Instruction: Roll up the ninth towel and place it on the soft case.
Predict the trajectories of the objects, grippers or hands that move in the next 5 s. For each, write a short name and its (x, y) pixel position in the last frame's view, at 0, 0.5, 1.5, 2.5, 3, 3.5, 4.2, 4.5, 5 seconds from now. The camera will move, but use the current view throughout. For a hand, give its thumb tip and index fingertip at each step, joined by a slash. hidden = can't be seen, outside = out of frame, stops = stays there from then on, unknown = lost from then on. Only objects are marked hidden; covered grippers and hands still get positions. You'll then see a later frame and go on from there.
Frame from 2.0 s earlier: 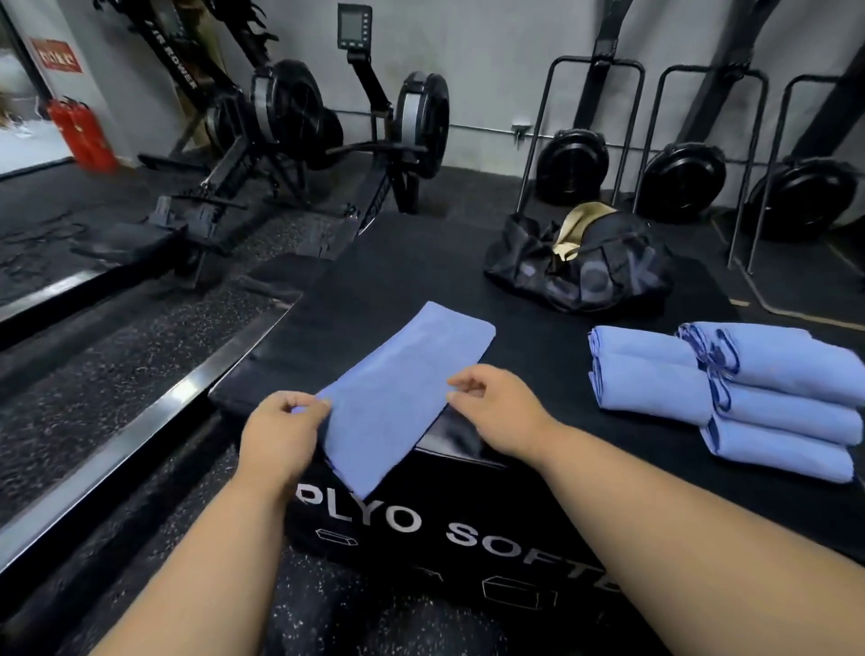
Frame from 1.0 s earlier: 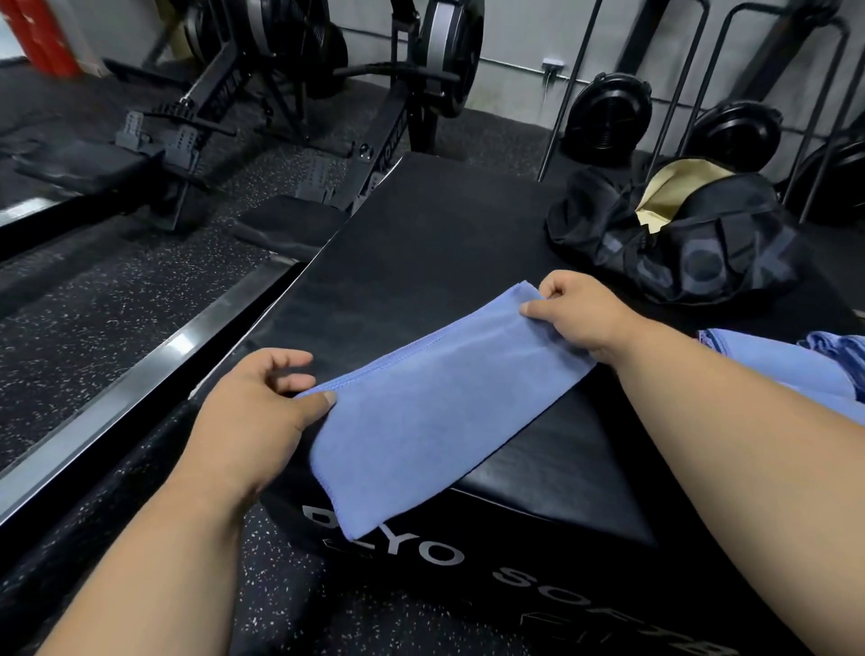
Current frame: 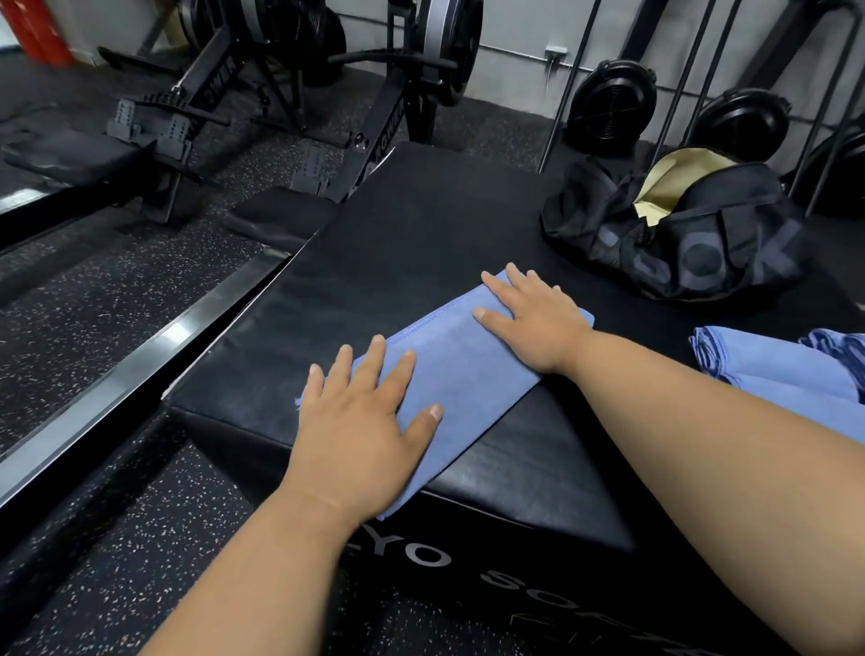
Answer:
blue microfiber towel: (449, 379) (445, 377) (450, 376) (437, 321) (436, 323) (440, 325) (471, 383) (481, 391) (478, 381)
left hand: (433, 402)/(406, 346) (438, 411)/(387, 340) (402, 434)/(364, 358) (382, 423)/(375, 376) (383, 423)/(374, 379) (387, 428)/(376, 386) (401, 496)/(406, 486) (433, 475)/(420, 463) (436, 390)/(421, 378)
right hand: (481, 309)/(487, 274) (465, 346)/(472, 298) (527, 328)/(546, 306) (486, 237)/(490, 222) (444, 457)/(436, 383) (467, 420)/(461, 414) (512, 532)/(515, 498) (550, 478)/(548, 473) (530, 413)/(539, 413)

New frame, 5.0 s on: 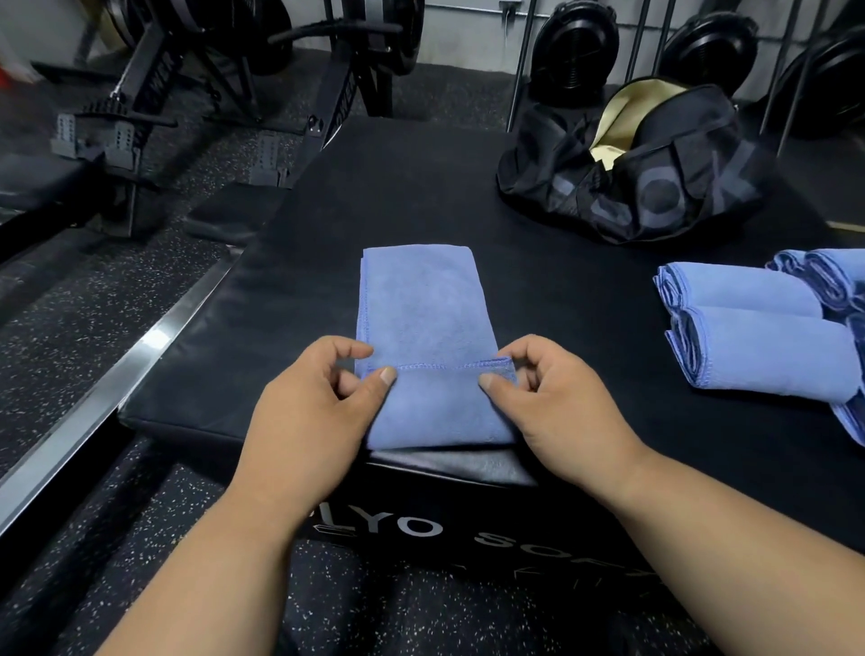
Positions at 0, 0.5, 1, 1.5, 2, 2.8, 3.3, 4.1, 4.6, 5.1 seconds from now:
blue microfiber towel: (428, 349) (434, 349) (434, 357) (428, 355) (434, 372) (429, 367) (436, 380) (440, 384) (504, 400) (740, 440)
left hand: (386, 364)/(370, 355) (386, 373)/(368, 378) (413, 463)/(409, 406) (390, 440)/(392, 413) (374, 372)/(364, 363) (407, 449)/(406, 365) (391, 452)/(396, 389) (374, 370)/(373, 368) (446, 396)/(412, 341) (668, 480)/(624, 386)
right hand: (487, 374)/(495, 373) (486, 378)/(496, 359) (482, 412)/(480, 394) (481, 426)/(471, 400) (491, 361)/(497, 355) (474, 439)/(454, 356) (482, 417)/(486, 370) (477, 352)/(491, 368) (520, 371)/(544, 375) (732, 397)/(725, 348)

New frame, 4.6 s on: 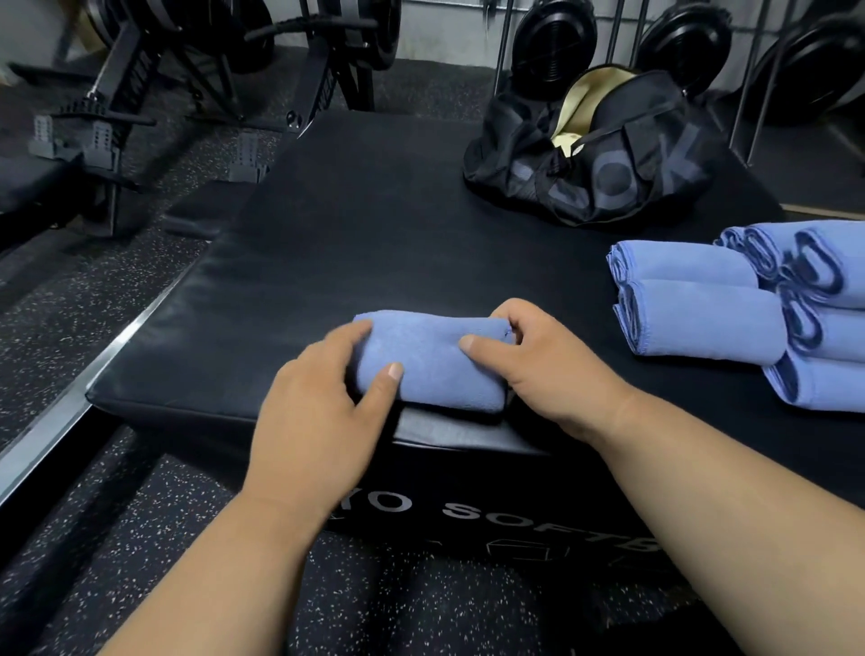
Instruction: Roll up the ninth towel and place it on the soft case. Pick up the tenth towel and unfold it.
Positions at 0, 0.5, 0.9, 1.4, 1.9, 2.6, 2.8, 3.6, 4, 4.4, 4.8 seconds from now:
blue microfiber towel: (432, 358) (641, 388) (726, 388) (773, 397) (788, 435) stops
left hand: (393, 365)/(363, 315) (599, 436)/(563, 352) (674, 438)/(661, 359) (624, 447)/(653, 371) (195, 626)/(203, 563) outside outside outside unknown
right hand: (464, 340)/(489, 345) (661, 359)/(656, 315) (707, 365)/(688, 339) (681, 369)/(671, 318) (354, 514)/(334, 469) outside outside outside outside outside unknown

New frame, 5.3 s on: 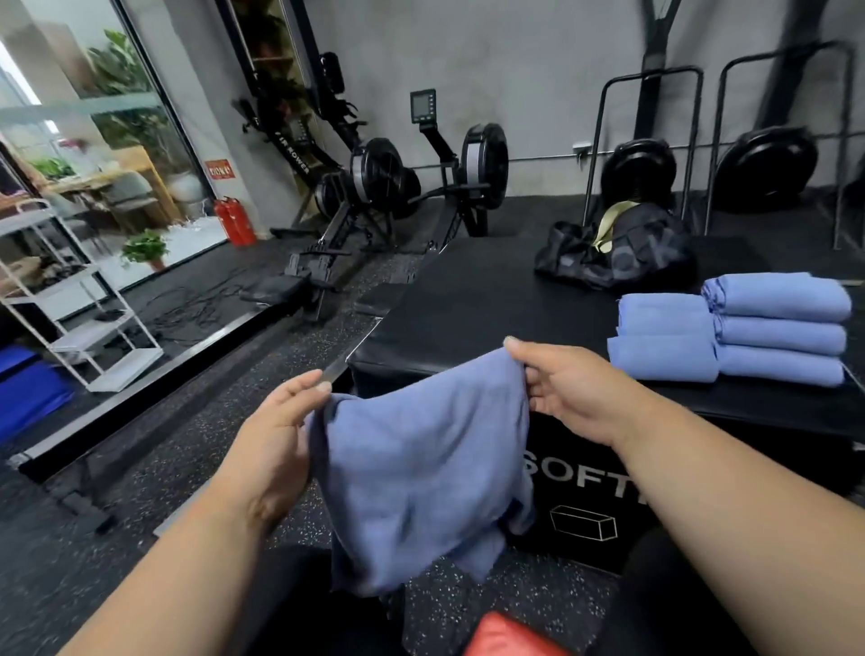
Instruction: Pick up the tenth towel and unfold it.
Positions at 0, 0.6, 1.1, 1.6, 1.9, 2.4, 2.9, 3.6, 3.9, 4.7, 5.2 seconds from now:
blue microfiber towel: (426, 467) (458, 384) (475, 417) (445, 474) (466, 468) (484, 469) (461, 468) (403, 350) (396, 404) (421, 377) (432, 353)
left hand: (332, 392)/(331, 373) (341, 313)/(344, 297) (352, 375)/(367, 356) (389, 364)/(451, 349) (384, 364)/(453, 354) (441, 404)/(456, 380) (406, 335)/(426, 343) (337, 194)/(373, 191) (337, 260)/(368, 269) (391, 265)/(392, 245) (378, 256)/(382, 225)
right hand: (503, 346)/(496, 358) (556, 277)/(540, 289) (565, 335)/(566, 326) (471, 369)/(472, 383) (450, 386)/(460, 393) (479, 341)/(483, 362) (469, 326)/(469, 322) (479, 387)/(472, 381) (514, 366)/(508, 363) (485, 393)/(483, 397) (497, 379)/(484, 389)

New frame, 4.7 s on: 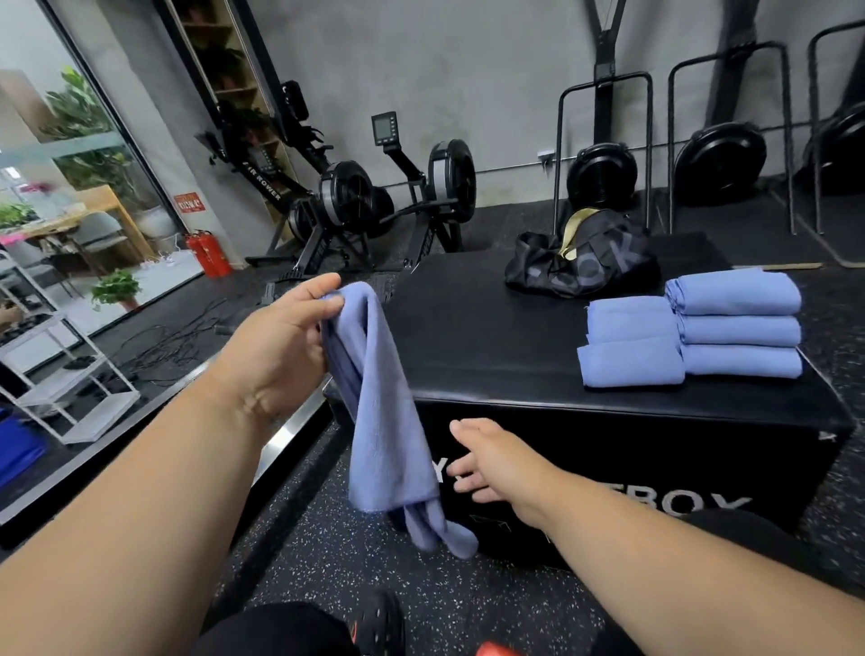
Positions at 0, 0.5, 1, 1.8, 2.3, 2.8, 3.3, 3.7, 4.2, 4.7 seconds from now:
blue microfiber towel: (385, 413) (394, 387) (382, 403) (431, 466) (459, 467) (467, 451) (459, 461) (455, 458) (430, 453) (421, 487)
left hand: (342, 305)/(342, 284) (327, 297)/(329, 266) (304, 297)/(307, 264) (297, 371)/(304, 369) (320, 426)/(335, 411) (330, 436)/(332, 429) (342, 439)/(332, 406) (322, 428)/(321, 407) (318, 407)/(311, 380) (320, 412)/(315, 404)
right hand: (452, 422)/(452, 424) (459, 409)/(449, 419) (423, 421)/(425, 376) (480, 368)/(481, 324) (514, 373)/(501, 331) (519, 350)/(531, 327) (536, 343)/(547, 323) (539, 341)/(552, 323) (531, 351)/(529, 320) (530, 407)/(522, 390)

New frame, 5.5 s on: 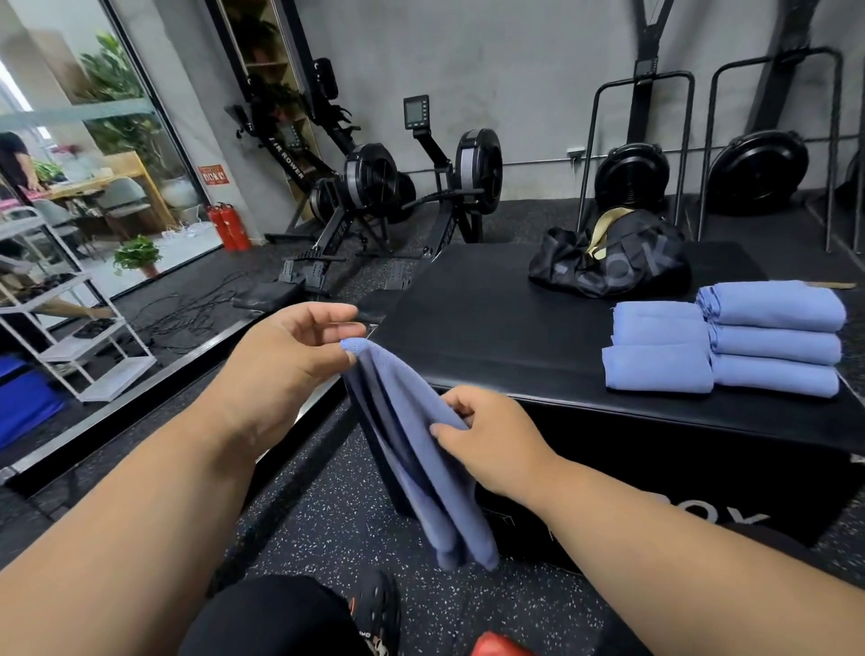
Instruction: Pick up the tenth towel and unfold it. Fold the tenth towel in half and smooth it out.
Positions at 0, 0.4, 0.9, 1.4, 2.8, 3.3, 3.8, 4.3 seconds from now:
blue microfiber towel: (419, 446) (463, 453) (475, 374) (491, 344) (486, 341) (487, 341) (486, 341) (476, 340)
left hand: (349, 362)/(355, 321) (362, 385)/(370, 349) (392, 319)/(397, 290) (423, 279)/(415, 264) (436, 376)/(431, 385) (437, 380)/(427, 388) (434, 377)/(430, 392) (392, 365)/(392, 353)
right hand: (438, 428)/(438, 423) (525, 373)/(515, 378) (568, 313)/(541, 304) (522, 251)/(516, 245) (571, 358)/(565, 354) (572, 359)/(567, 353) (560, 365)/(576, 370) (545, 340)/(540, 323)

